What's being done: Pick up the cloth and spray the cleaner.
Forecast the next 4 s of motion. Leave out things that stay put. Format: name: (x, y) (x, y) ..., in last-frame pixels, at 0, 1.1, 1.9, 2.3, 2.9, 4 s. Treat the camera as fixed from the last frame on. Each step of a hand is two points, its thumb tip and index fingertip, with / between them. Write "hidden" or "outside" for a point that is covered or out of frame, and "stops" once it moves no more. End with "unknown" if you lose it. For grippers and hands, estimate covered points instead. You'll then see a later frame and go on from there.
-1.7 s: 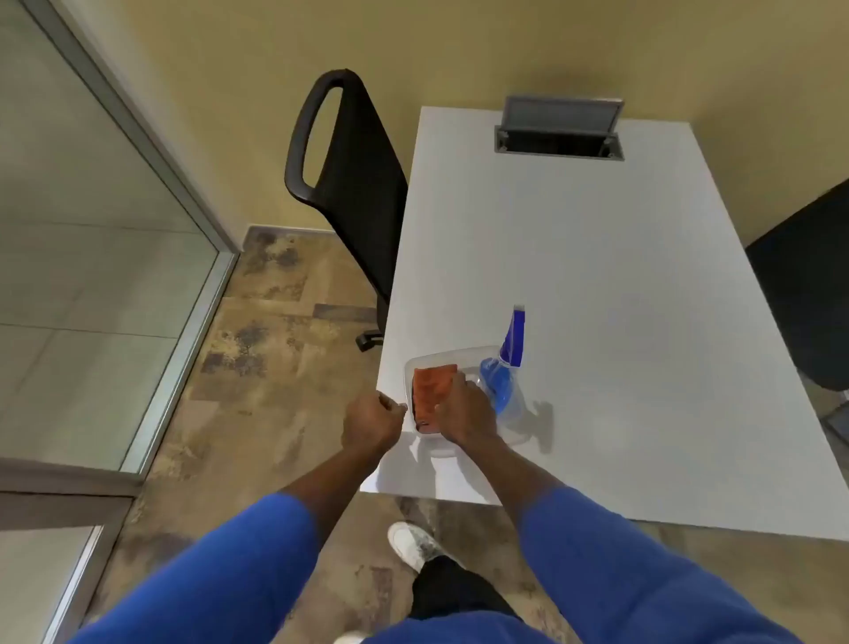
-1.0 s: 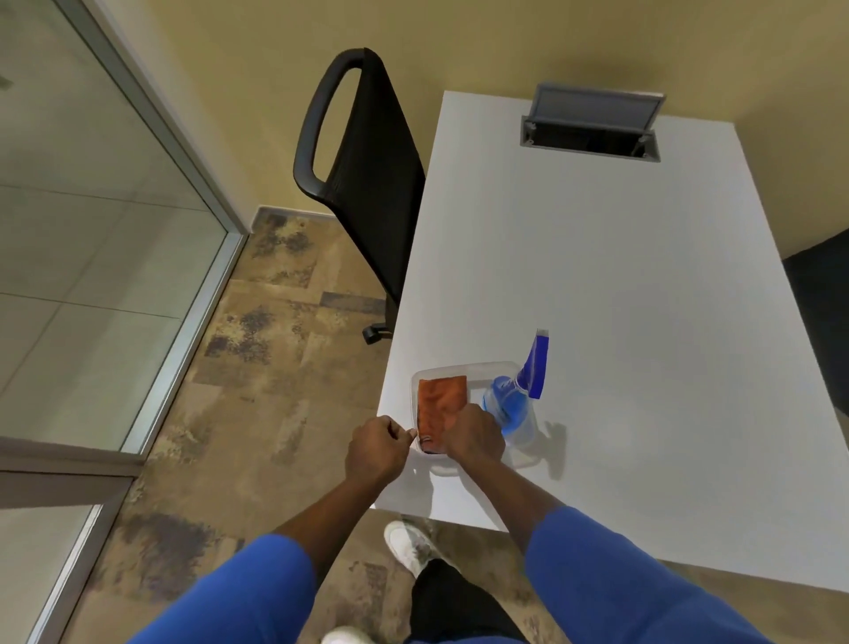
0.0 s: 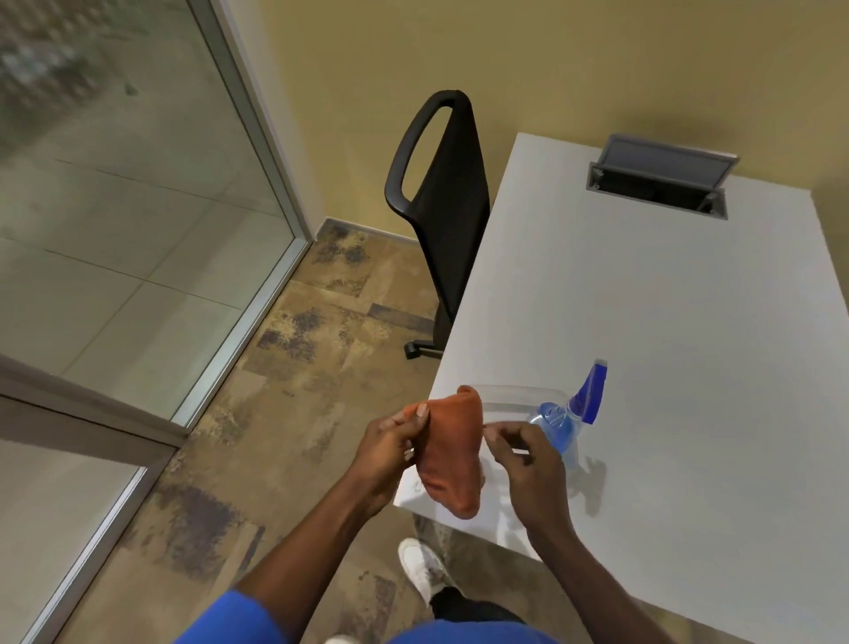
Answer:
orange cleaning cloth: (451, 449) (417, 437) (436, 428) (438, 412) (440, 421) (395, 383)
blue spray bottle: (565, 417) (565, 417) (565, 417) (565, 417) (561, 421) (540, 433)
left hand: (424, 406)/(441, 407) (400, 392)/(404, 394) (413, 406)/(429, 406) (401, 385)/(427, 384) (393, 395)/(427, 392) (347, 382)/(382, 367)
right hand: (492, 431)/(494, 426) (426, 464)/(448, 443) (454, 486)/(456, 458) (538, 446)/(565, 413) (544, 430)/(587, 395) (487, 399)/(498, 373)

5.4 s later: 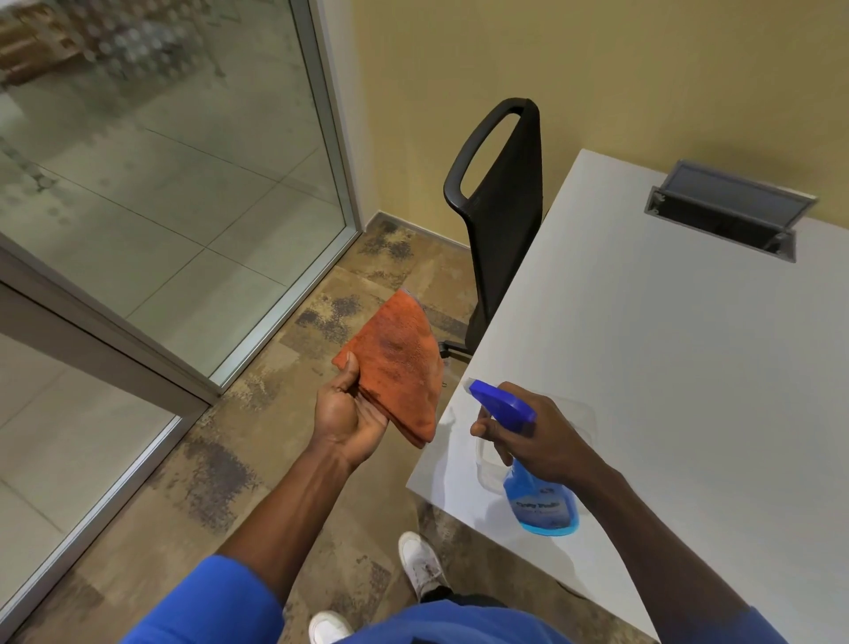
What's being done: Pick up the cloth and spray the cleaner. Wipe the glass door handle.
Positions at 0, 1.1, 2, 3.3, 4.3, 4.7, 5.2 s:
orange cleaning cloth: (397, 363) (435, 382) (447, 395) (259, 497) (25, 384) outside outside
blue spray bottle: (531, 471) (601, 431) (596, 437) (518, 499) hidden hidden hidden
left hand: (356, 356)/(383, 346) (396, 368)/(426, 362) (405, 376)/(434, 372) (203, 448)/(244, 444) outside outside outside
right hand: (474, 423)/(484, 412) (604, 399)/(604, 386) (592, 411)/(607, 394) (292, 465)/(292, 462) (33, 356)/(46, 375) outside outside

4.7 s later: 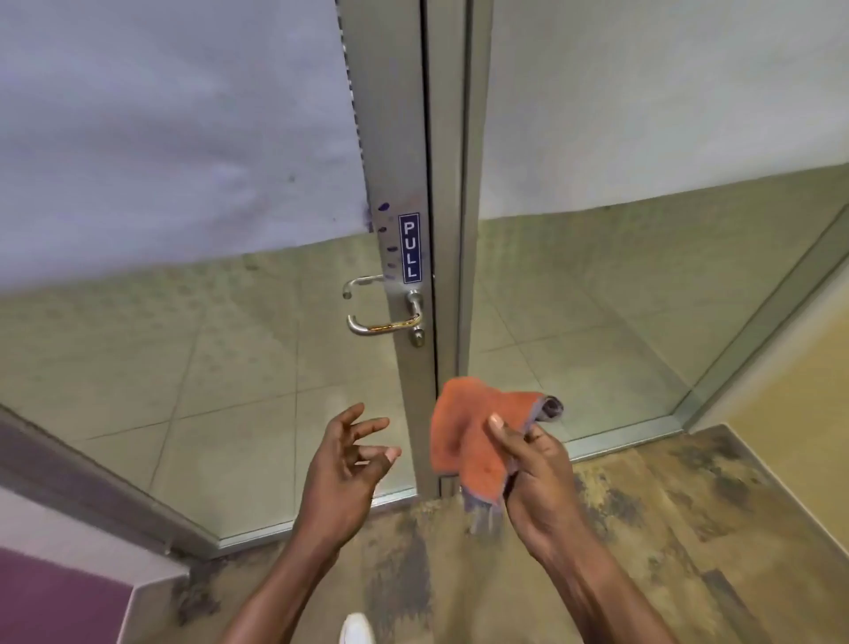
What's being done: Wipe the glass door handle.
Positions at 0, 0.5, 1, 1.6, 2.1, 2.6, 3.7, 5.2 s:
orange cleaning cloth: (480, 438) (448, 242) (411, 229) (404, 222) (403, 220) (404, 214) (417, 206) (400, 234)
left hand: (389, 449)/(364, 404) (314, 291)/(282, 223) (318, 282)/(278, 211) (315, 293)/(276, 208) stops
right hand: (487, 423)/(480, 411) (428, 245)/(442, 233) (397, 259)/(395, 244) (392, 245)/(389, 240) (389, 239)/(383, 228) (391, 233)/(386, 227) (412, 227)/(400, 230) (395, 255)/(383, 248)

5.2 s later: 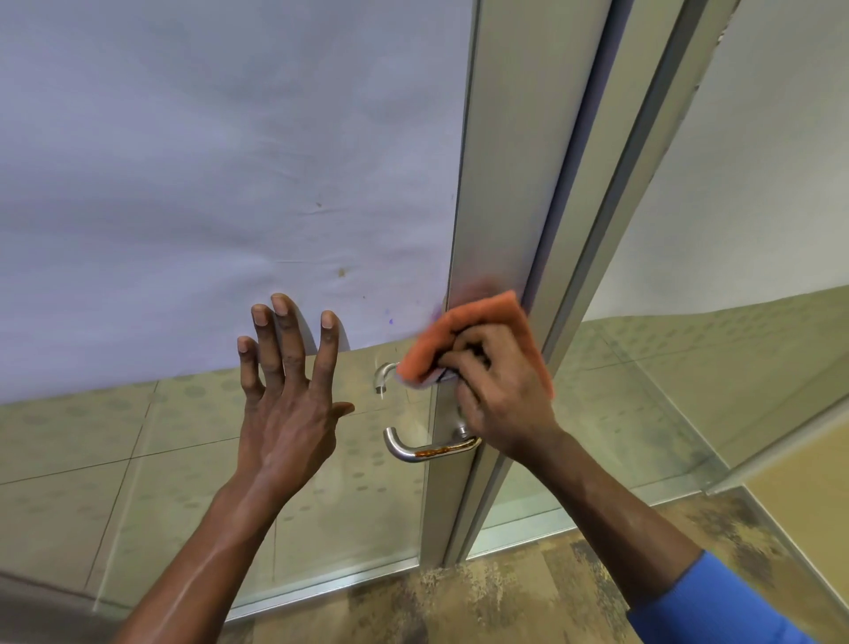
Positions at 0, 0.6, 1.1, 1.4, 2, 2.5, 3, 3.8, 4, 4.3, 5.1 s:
orange cleaning cloth: (475, 335) (472, 306) (518, 286) (490, 359) (473, 346) (505, 308) (482, 382) (447, 444) (429, 449) (422, 444) (474, 451)
right hand: (467, 363)/(450, 352) (463, 338)/(447, 326) (509, 318)/(499, 310) (475, 382)/(473, 377) (467, 369)/(450, 358) (495, 333)/(485, 325) (487, 416)/(468, 385) (415, 471)/(408, 430) (391, 476)/(397, 424) (401, 504)/(386, 450) (453, 471)/(476, 415)

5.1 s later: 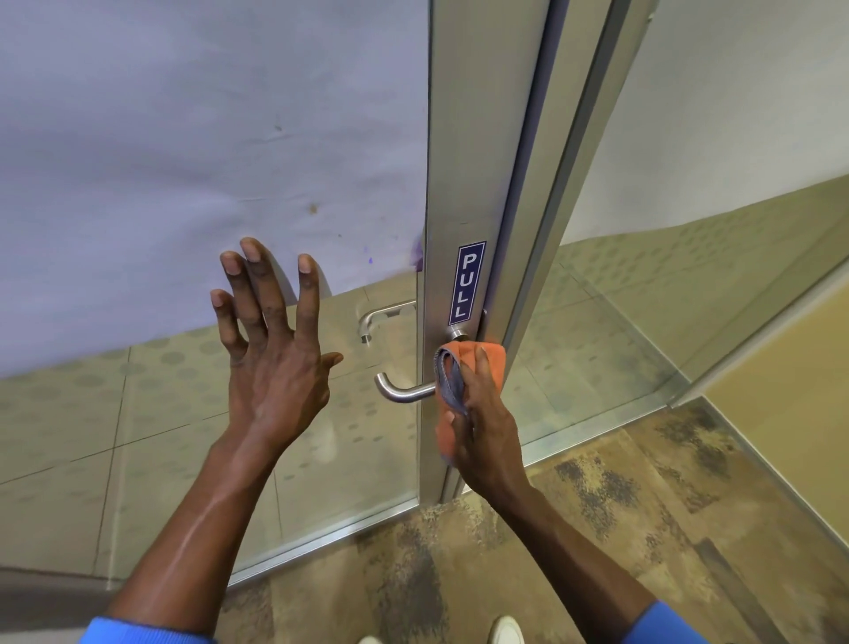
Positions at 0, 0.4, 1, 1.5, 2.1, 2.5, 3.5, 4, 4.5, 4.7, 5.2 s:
orange cleaning cloth: (464, 385) (444, 401) (437, 404) (435, 417) (436, 417) (434, 417) (408, 416) (359, 408) (360, 460) (416, 450) (442, 390)
right hand: (446, 407)/(463, 349) (441, 399)/(464, 352) (455, 352)/(460, 340) (459, 348)/(449, 371) (455, 360)/(450, 380) (455, 355)/(445, 376) (446, 369)/(431, 378) (400, 376)/(395, 383) (376, 420)/(377, 412) (432, 430)/(424, 431) (457, 371)/(463, 367)

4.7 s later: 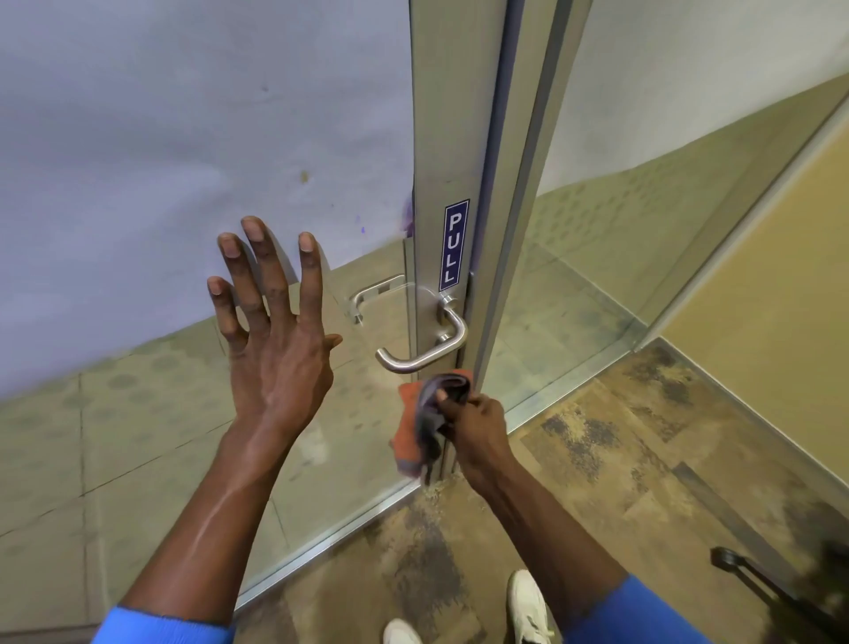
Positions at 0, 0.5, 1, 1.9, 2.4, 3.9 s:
orange cleaning cloth: (426, 418) (438, 359) (436, 361) (435, 368) (431, 391) (449, 372)
right hand: (437, 397)/(431, 399) (450, 338)/(455, 333) (453, 338)/(456, 334) (453, 340)/(464, 340) (441, 373)/(447, 365) (459, 336)/(472, 341)

